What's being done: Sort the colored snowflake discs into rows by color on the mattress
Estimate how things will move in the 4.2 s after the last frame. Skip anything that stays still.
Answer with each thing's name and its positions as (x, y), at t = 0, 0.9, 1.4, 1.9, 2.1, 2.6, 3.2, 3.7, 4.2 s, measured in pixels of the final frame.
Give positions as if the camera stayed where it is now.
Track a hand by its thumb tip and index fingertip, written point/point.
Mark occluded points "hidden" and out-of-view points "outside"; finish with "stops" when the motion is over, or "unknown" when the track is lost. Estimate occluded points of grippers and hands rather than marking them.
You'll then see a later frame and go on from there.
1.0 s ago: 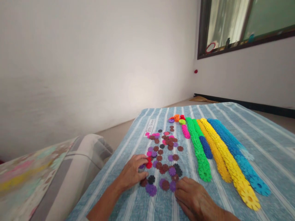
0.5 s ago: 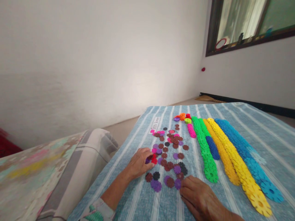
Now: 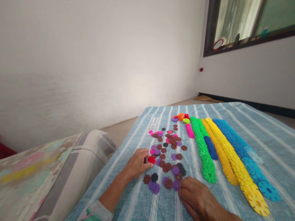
small stack of red snowflake discs: (152, 160) (152, 161) (153, 161) (168, 165) (170, 166) (177, 168) (187, 171) (185, 158) (182, 129)
left hand: (152, 165)/(150, 161) (154, 165)/(152, 162) (154, 164)/(152, 167) (170, 170)/(171, 166) (187, 185)/(187, 183) (186, 187)/(191, 186) (186, 169)/(190, 170) (185, 157)/(190, 159) (166, 135)/(169, 137)
right hand: (181, 198)/(182, 205) (181, 198)/(183, 206) (182, 197)/(183, 206) (184, 192)/(178, 178) (185, 191)/(180, 175) (187, 196)/(179, 178) (191, 182)/(185, 163) (186, 162)/(185, 160) (183, 134)/(183, 132)

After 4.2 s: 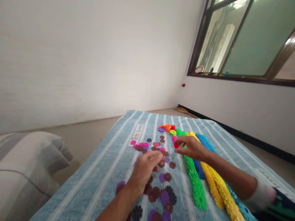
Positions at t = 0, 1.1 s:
small stack of red snowflake discs: (177, 145) (174, 125)
left hand: (162, 154)/(163, 155) (127, 149)/(127, 151)
right hand: (177, 151)/(176, 149) (172, 127)/(174, 126)

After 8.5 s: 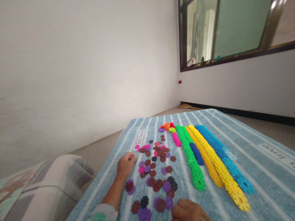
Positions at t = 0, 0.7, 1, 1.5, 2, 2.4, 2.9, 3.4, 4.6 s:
left hand: (134, 157)/(135, 156) (135, 157)/(135, 156) (135, 157)/(136, 156) (140, 158)/(141, 159) (153, 153)/(155, 156) (155, 154)/(155, 154) (156, 155)/(156, 155) (156, 155)/(158, 156) (162, 150)/(165, 149)

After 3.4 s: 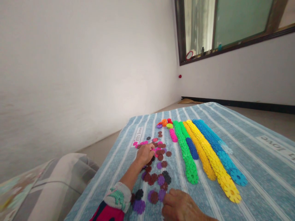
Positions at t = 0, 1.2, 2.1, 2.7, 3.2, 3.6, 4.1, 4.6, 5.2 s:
left hand: (152, 152)/(155, 152) (158, 146)/(161, 146) (158, 144)/(161, 143) (158, 146)/(161, 143) (158, 146)/(160, 144) (158, 144)/(160, 143) (158, 146)/(159, 146) (157, 145)/(158, 146) (154, 145)/(157, 147)
right hand: (160, 209)/(170, 219) (158, 211)/(170, 216) (160, 209)/(169, 216) (159, 208)/(170, 216) (158, 202)/(166, 210) (160, 203)/(170, 213) (158, 207)/(170, 215) (158, 207)/(169, 215) (158, 210)/(170, 216)

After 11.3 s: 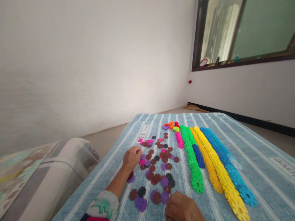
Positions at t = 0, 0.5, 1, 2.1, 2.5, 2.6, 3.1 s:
left hand: (141, 151)/(142, 152) (140, 156)/(141, 156) (143, 158)/(141, 160) (143, 166)/(143, 163) (142, 166)/(141, 162) (142, 166)/(141, 162) (142, 162)/(141, 161)

